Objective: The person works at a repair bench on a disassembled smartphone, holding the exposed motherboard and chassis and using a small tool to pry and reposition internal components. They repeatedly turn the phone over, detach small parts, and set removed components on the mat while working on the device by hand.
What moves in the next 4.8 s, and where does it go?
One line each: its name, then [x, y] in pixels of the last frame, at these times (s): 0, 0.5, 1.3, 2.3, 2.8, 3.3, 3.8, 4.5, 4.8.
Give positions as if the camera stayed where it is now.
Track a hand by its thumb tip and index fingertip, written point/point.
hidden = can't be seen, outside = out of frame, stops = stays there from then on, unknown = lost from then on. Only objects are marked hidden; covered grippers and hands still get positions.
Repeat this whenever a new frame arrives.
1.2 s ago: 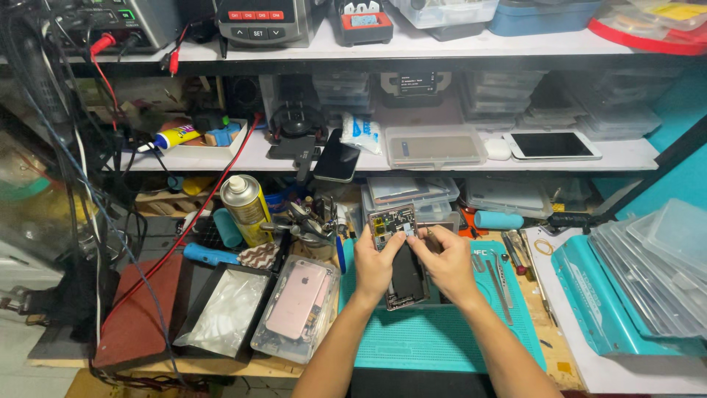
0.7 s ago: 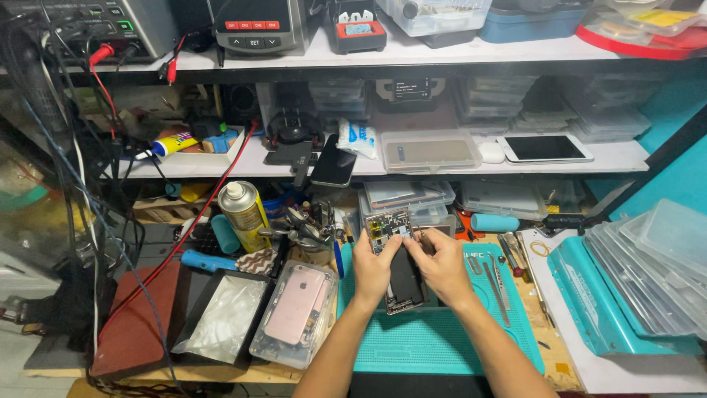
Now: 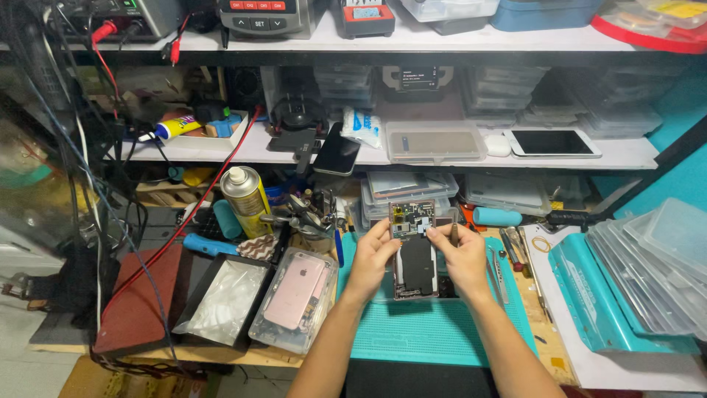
disassembled smartphone chassis: [413, 250] [410, 252] [388, 242] [375, 230] [395, 239] [384, 231] [372, 223] [401, 249] [400, 248]
metal tweezers: [454, 229] [449, 231] [457, 228] [425, 266] [432, 262] [448, 242] [425, 260] [438, 248] [430, 245]
left hand: [399, 241]/[406, 217] [394, 239]/[401, 217] [372, 229]/[375, 212] [356, 229]/[358, 212] [370, 236]/[376, 207] [369, 233]/[371, 211] [363, 229]/[362, 209] [397, 243]/[403, 230] [403, 244]/[402, 232]
right hand: [431, 232]/[428, 236] [425, 233]/[425, 229] [445, 233]/[445, 214] [425, 275]/[427, 264] [425, 269]/[428, 260] [439, 249]/[447, 251] [425, 265]/[425, 258] [428, 250]/[428, 241] [419, 249]/[421, 240]

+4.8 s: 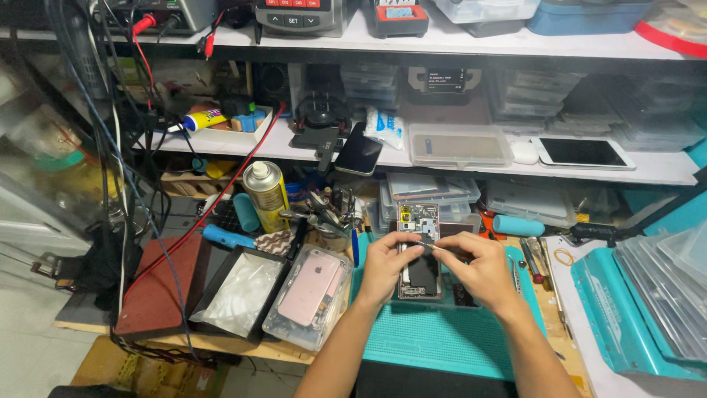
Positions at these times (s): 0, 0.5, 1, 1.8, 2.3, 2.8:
left hand: [420, 248]/[420, 236] [417, 245]/[418, 238] [420, 247]/[422, 241] [413, 246]/[396, 207] [415, 248]/[404, 214] [415, 248]/[406, 217]
right hand: [437, 254]/[439, 245] [437, 253]/[439, 246] [442, 256]/[441, 246] [449, 248]/[446, 236] [446, 247]/[441, 236] [438, 246]/[442, 231]

